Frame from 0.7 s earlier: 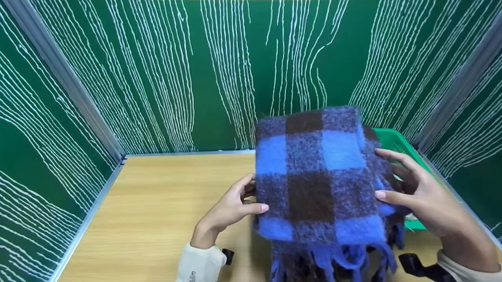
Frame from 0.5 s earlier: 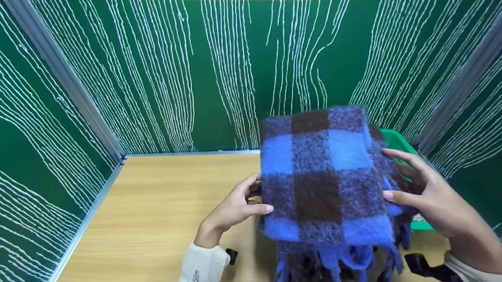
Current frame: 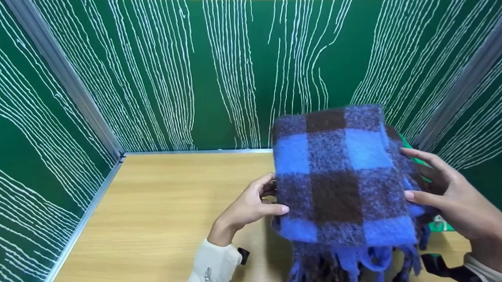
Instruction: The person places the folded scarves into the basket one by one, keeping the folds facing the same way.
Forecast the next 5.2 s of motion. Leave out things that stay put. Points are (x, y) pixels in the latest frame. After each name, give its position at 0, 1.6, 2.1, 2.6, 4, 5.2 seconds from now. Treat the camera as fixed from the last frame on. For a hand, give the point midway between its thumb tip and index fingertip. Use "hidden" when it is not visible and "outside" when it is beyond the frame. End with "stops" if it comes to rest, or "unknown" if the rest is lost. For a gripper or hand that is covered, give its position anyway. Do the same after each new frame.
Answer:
blue and brown plaid scarf: (343, 184) (397, 171) (412, 168) (408, 162) (384, 176) (388, 176)
left hand: (299, 191) (346, 182) (360, 183) (361, 177) (346, 198) unknown

